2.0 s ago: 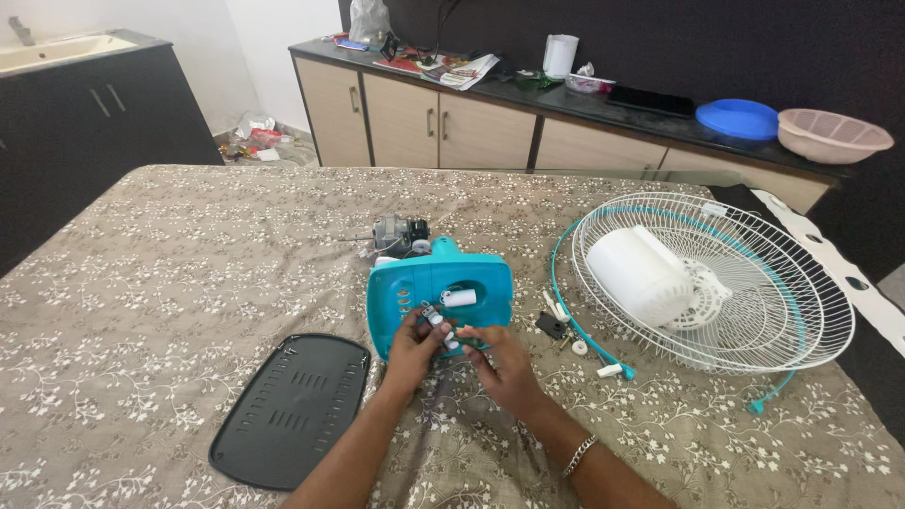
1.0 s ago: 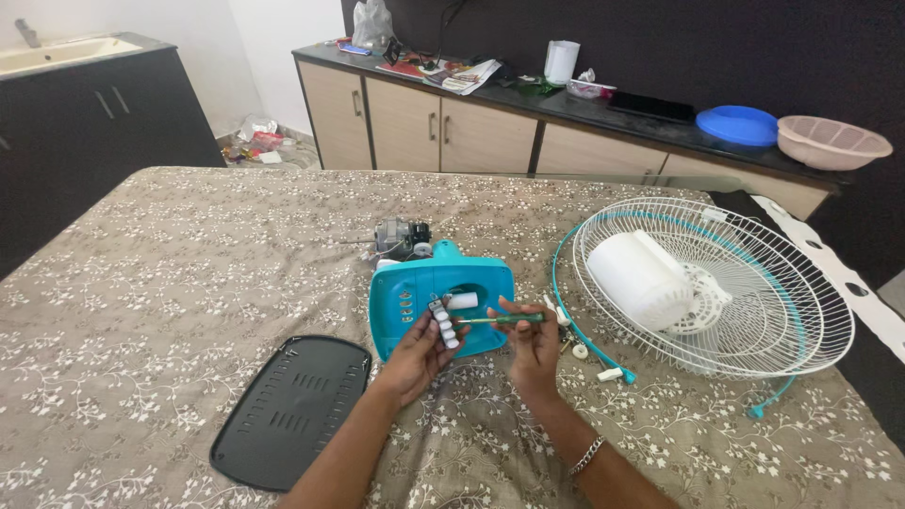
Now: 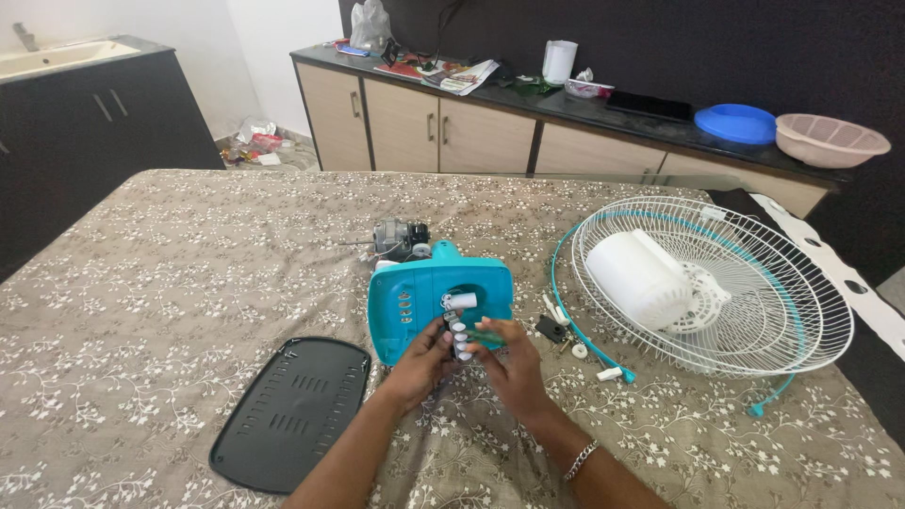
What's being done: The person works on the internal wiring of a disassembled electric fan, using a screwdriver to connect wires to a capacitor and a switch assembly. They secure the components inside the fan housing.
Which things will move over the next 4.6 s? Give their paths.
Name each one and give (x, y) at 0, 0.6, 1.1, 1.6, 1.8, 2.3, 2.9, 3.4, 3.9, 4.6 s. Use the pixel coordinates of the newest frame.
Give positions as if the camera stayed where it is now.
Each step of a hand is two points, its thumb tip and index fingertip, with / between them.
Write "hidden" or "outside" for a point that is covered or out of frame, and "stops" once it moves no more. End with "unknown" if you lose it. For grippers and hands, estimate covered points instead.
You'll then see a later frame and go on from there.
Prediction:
push-button switch assembly: (460, 338) (458, 339) (456, 339) (460, 342) (459, 341) (459, 341) (459, 337) (445, 329) (443, 328) (462, 325)
green-handled screwdriver: (485, 336) (481, 334) (479, 334) (481, 345) (483, 340) (480, 337) (504, 327) (530, 321) (533, 330) (537, 344)
left hand: (448, 334)/(458, 316) (448, 334)/(460, 316) (446, 334)/(459, 319) (449, 337)/(461, 324) (449, 337)/(461, 323) (449, 336)/(458, 322) (445, 332)/(457, 317) (435, 330)/(440, 305) (436, 330)/(427, 307) (429, 321)/(442, 305)
right hand: (474, 347)/(485, 322) (478, 339)/(481, 317) (477, 346)/(477, 324) (467, 357)/(469, 335) (478, 345)/(476, 322) (472, 355)/(477, 325) (512, 327)/(521, 301) (521, 322)/(527, 296) (485, 328)/(492, 311) (478, 337)/(480, 308)

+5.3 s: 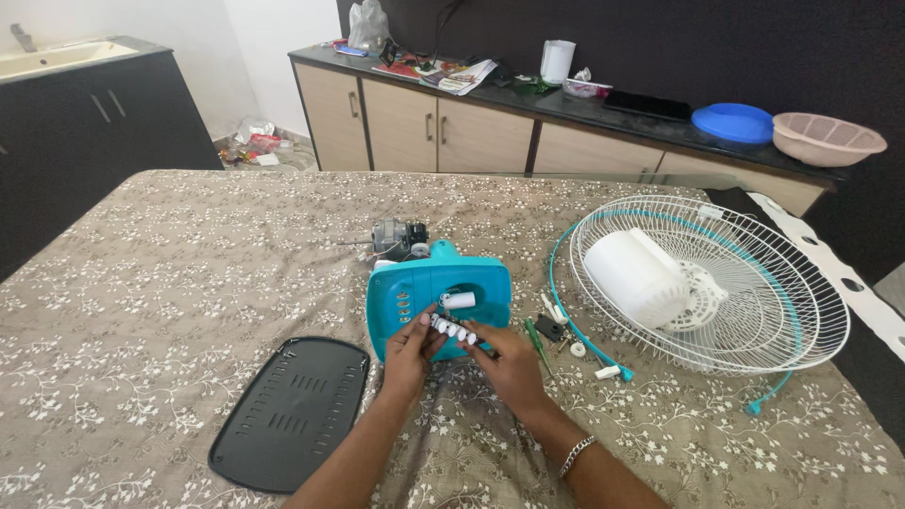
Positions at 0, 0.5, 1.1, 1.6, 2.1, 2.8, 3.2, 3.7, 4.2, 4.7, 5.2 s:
push-button switch assembly: (452, 329) (444, 328) (446, 327) (445, 342) (452, 336) (428, 325) (412, 320) stops
left hand: (423, 318)/(436, 307) (413, 317)/(418, 323) (417, 317)/(422, 322) (427, 320)/(433, 319) (386, 309)/(376, 301) (398, 307)/(379, 275) (397, 316)/(410, 296) (394, 314)/(405, 299) (371, 296)/(364, 278) (360, 373)/(355, 363) (357, 370)/(355, 363)
right hand: (464, 348)/(468, 323) (479, 335)/(474, 324) (477, 335)/(473, 326) (454, 362)/(460, 322) (450, 358)/(455, 331) (423, 348)/(429, 319) (410, 341)/(417, 314) (408, 343)/(416, 314) (408, 342)/(423, 306) stops

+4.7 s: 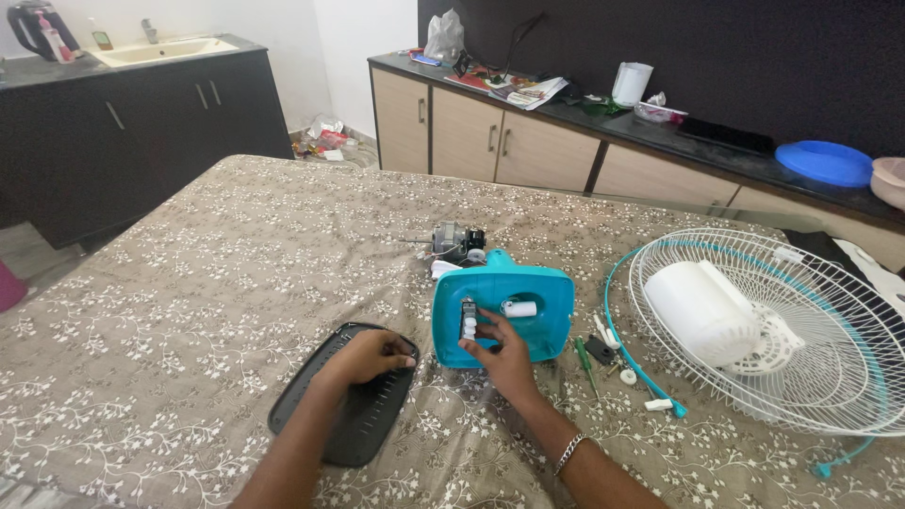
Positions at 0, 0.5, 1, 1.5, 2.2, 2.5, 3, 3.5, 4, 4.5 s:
push-button switch assembly: (468, 321) (470, 321) (474, 377) (484, 386) (482, 392) (493, 390) (500, 359) (497, 347) (492, 330) (478, 321)
left hand: (412, 365)/(407, 355) (409, 362)/(407, 355) (406, 348)/(399, 344) (426, 376)/(423, 370) (484, 343)/(482, 330) (491, 408)/(498, 370) (486, 385)/(503, 378) (476, 369)/(492, 364) (454, 316)/(440, 299) (445, 296)/(455, 289)
right hand: (462, 343)/(479, 311) (465, 344)/(479, 311) (476, 401)/(473, 364) (482, 416)/(474, 364) (508, 328)/(499, 337) (509, 330)/(503, 345) (507, 346)/(493, 359) (500, 349)/(490, 342) (494, 336)/(497, 333) (479, 325)/(490, 313)

